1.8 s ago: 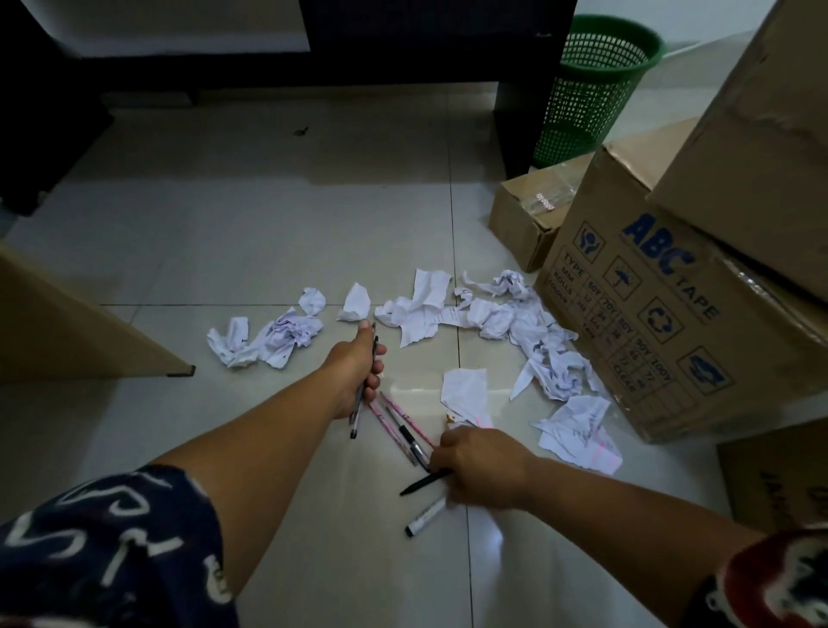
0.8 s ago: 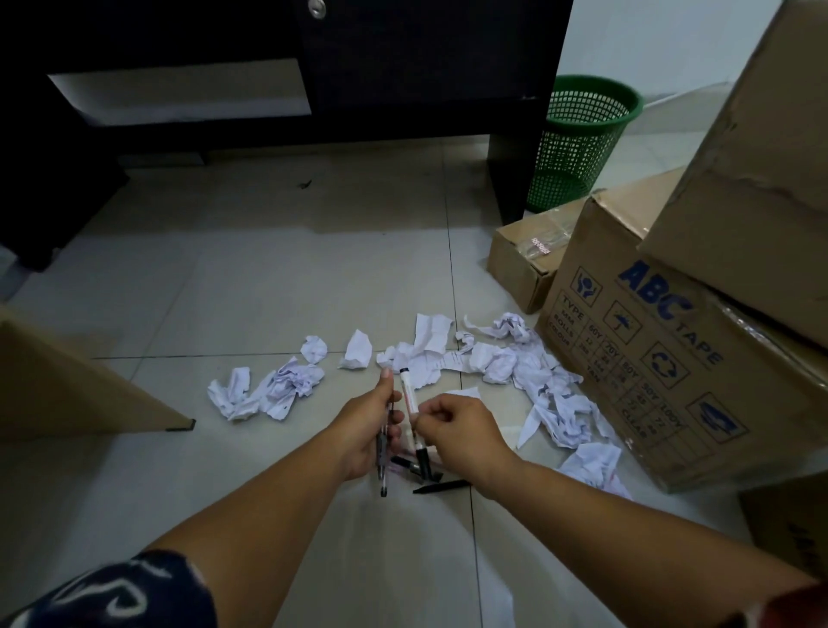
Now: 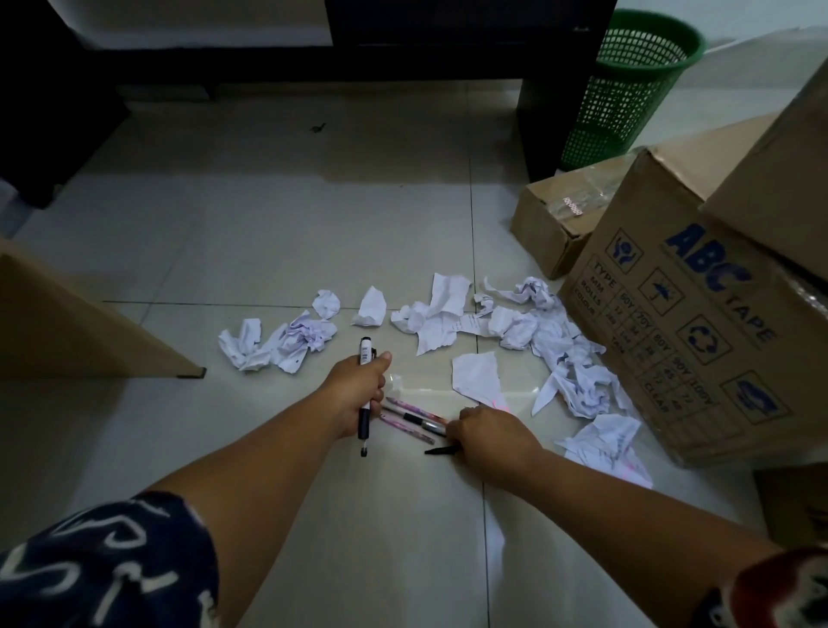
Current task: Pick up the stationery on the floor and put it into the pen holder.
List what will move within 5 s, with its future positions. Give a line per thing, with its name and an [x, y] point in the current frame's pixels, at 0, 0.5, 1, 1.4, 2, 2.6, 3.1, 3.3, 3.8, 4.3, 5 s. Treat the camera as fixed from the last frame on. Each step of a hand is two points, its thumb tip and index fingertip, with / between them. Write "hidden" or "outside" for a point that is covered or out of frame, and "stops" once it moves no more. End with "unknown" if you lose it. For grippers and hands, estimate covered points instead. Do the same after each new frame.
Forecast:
white marker with black cap: [365, 387] [350, 395] [339, 406] [332, 408] [321, 408] [323, 406] [323, 403] [332, 400] [381, 378] [416, 378] [506, 287]
clear pen with black cap: [366, 414] [344, 422] [333, 431] [327, 432] [316, 432] [318, 429] [318, 431] [328, 427] [385, 401] [428, 411] hidden
black pen: [446, 449] [424, 398] [407, 398] [416, 362] [399, 402] hidden hidden hidden hidden hidden hidden
bunch of pink and clear pens: [414, 420] [414, 420] [395, 416] [402, 423] [396, 412] [398, 398] [407, 389] [415, 373] [425, 397] [440, 382] [518, 296]
left hand: [390, 355]/[383, 368] [369, 367]/[364, 377] [363, 379]/[354, 392] [352, 380]/[347, 390] [343, 381]/[338, 390] [344, 379]/[339, 390] [345, 378]/[339, 388] [351, 375]/[347, 385] [399, 346]/[403, 359] [418, 325]/[448, 372] [421, 313]/[432, 318]
right hand: [462, 437]/[457, 436] [426, 401]/[429, 391] [416, 404]/[422, 404] [420, 367]/[424, 376] [398, 428]/[410, 408] [397, 412]/[407, 397] [406, 399]/[419, 396] [406, 382]/[417, 381] [404, 378]/[391, 380] [410, 346]/[399, 369] [482, 304]/[484, 302]

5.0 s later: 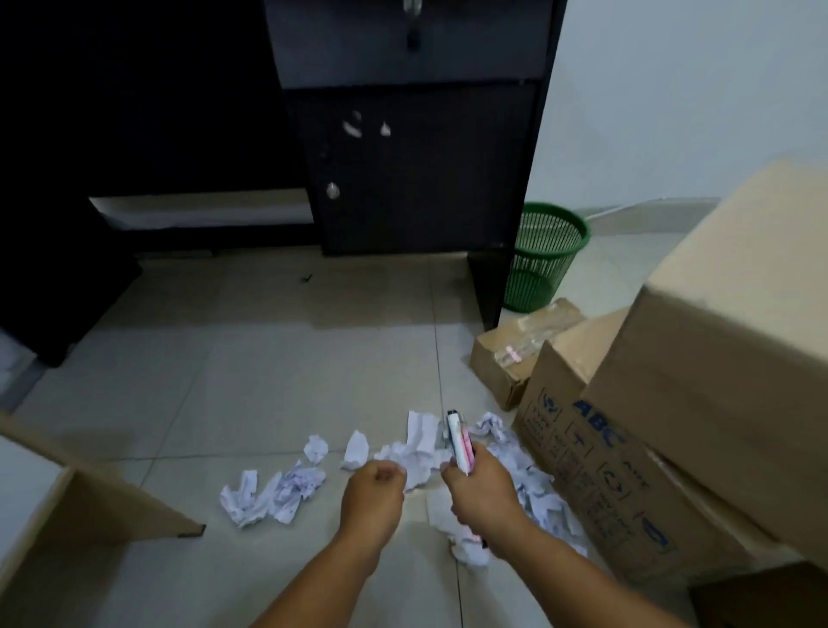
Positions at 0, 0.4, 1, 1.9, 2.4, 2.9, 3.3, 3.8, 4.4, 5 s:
white marker with black cap: [461, 451] [574, 177] hidden outside outside outside outside outside outside outside
bunch of pink and clear pens: [470, 460] [607, 163] hidden outside outside outside outside outside outside outside
left hand: [398, 472]/[407, 477] [379, 246]/[392, 244] outside outside outside outside outside outside outside outside
right hand: [444, 465]/[447, 460] [522, 194]/[542, 220] unknown

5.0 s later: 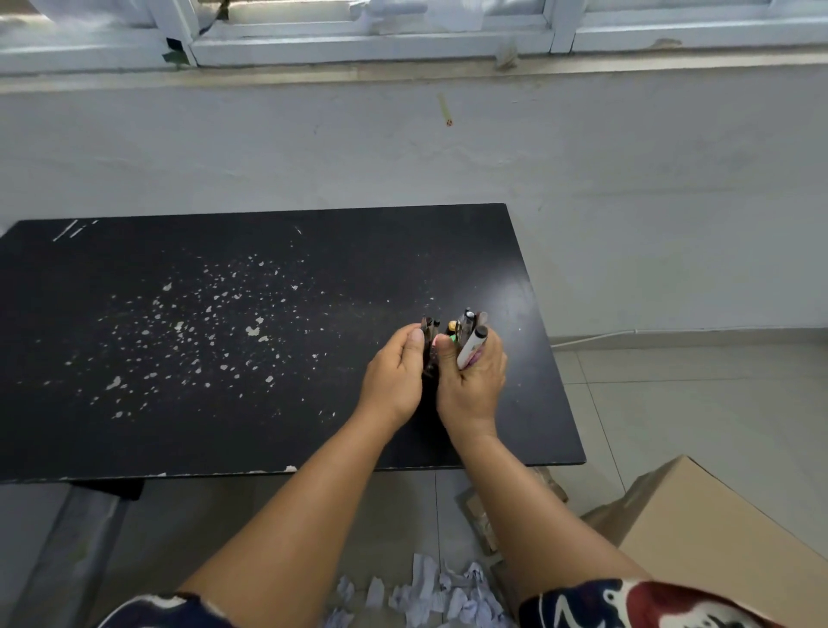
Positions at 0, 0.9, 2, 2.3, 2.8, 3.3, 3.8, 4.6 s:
black mesh pen holder: [437, 382] [439, 385] [444, 390] [447, 377] [466, 305] [467, 298] [480, 221] [477, 218]
left hand: [415, 332]/[430, 328] [414, 333]/[431, 335] [390, 352]/[403, 356] [392, 371]/[394, 360] [427, 318]/[416, 292] [428, 308]/[413, 288] stops
right hand: [445, 329]/[455, 332] [433, 334]/[480, 298] [420, 403]/[480, 348] [425, 396]/[468, 342] [449, 321]/[479, 281] [433, 299]/[489, 290] [457, 227]/[495, 218] [458, 279]/[489, 260]

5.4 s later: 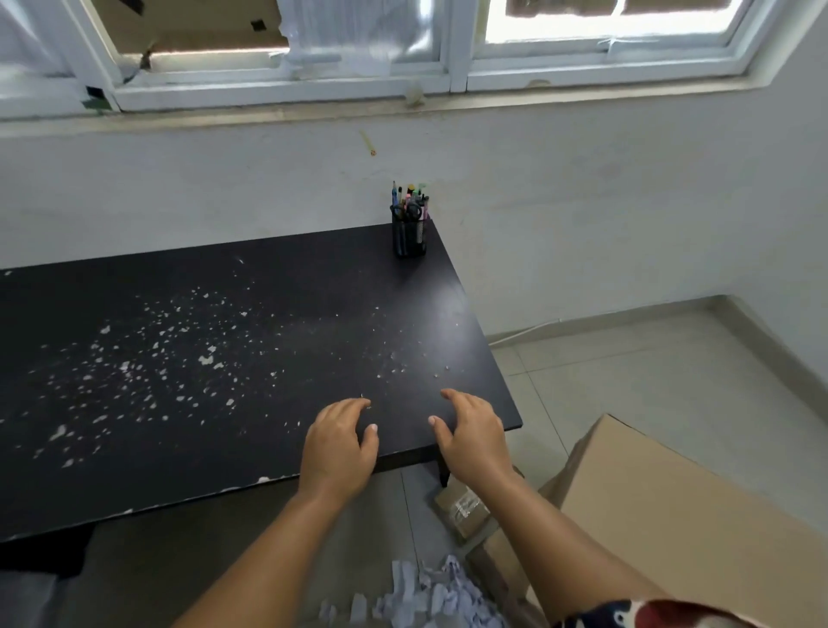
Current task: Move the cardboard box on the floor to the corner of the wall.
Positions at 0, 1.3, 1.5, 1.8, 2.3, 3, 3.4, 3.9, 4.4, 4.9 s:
plain taped cardboard box: [686, 531] [686, 531] [686, 531] [686, 531] [686, 531] outside [708, 617] outside outside outside
left hand: [371, 426]/[367, 401] outside outside outside outside outside/[603, 603] [589, 609]/[552, 582] outside outside outside
right hand: [433, 413]/[445, 387] outside outside outside outside outside outside outside outside outside

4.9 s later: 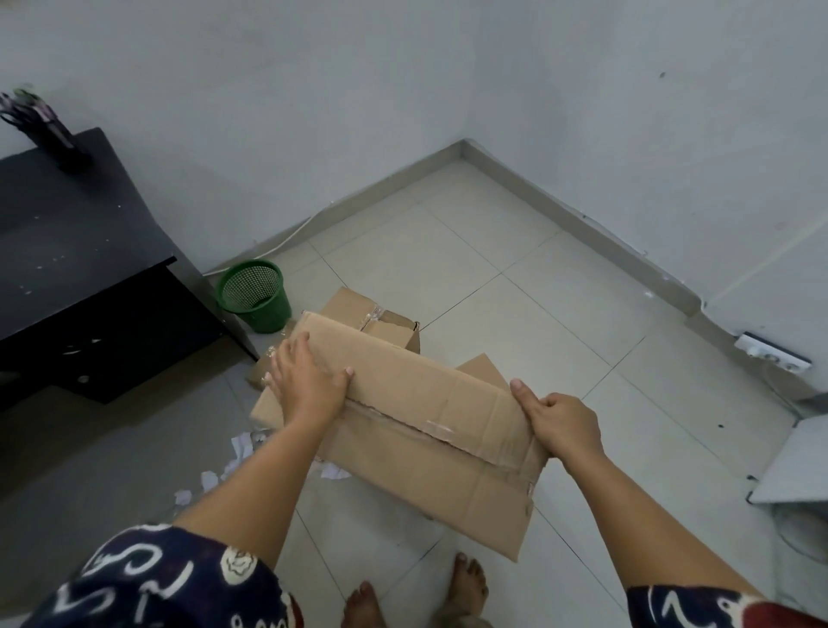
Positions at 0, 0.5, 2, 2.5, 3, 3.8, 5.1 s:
plain taped cardboard box: [408, 427] [425, 395] [644, 416] [745, 352] [711, 250] [639, 124] [510, 84]
left hand: [349, 369]/[302, 333] [384, 406]/[371, 402] [660, 394]/[623, 376] [765, 330]/[728, 318] [719, 219]/[686, 215] [643, 99]/[622, 104] [509, 73]/[500, 73]
right hand: [517, 376]/[541, 421] [505, 408]/[501, 412] [727, 421]/[731, 430] outside [777, 224]/[780, 238] [678, 92]/[677, 103] [526, 67]/[528, 70]

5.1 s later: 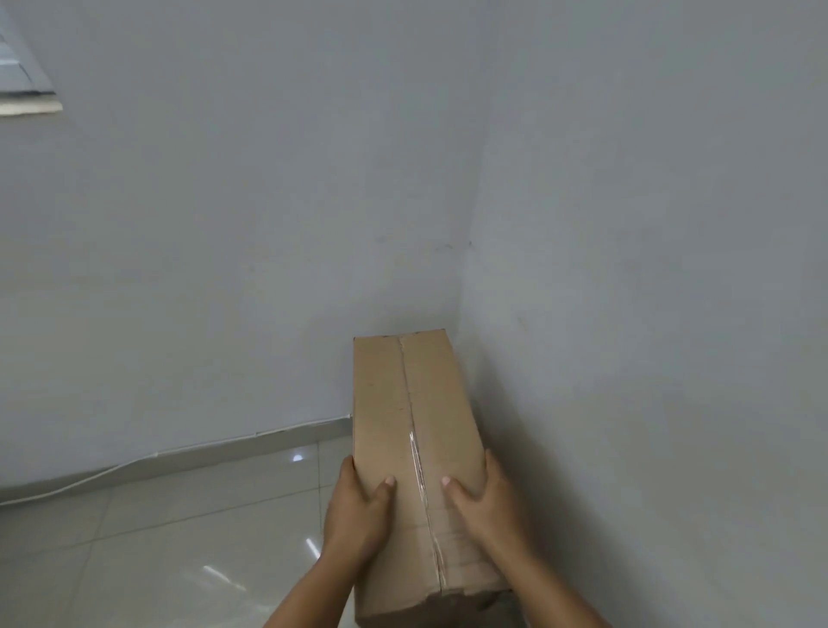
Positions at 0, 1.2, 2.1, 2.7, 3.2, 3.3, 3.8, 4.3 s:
plain taped cardboard box: [418, 473] [450, 474] [453, 472] [448, 462] [442, 443] stops
left hand: [391, 476]/[375, 458] [421, 452]/[413, 450] [421, 456]/[414, 448] [413, 448]/[397, 434] [384, 409]/[367, 393] [372, 387]/[354, 367] [201, 539]/[190, 498] unknown
right hand: [440, 478]/[478, 452] [433, 505]/[447, 471] [423, 499]/[432, 486] [436, 471]/[451, 444] [427, 407]/[442, 377] [418, 388]/[433, 356] [310, 504]/[334, 481] unknown

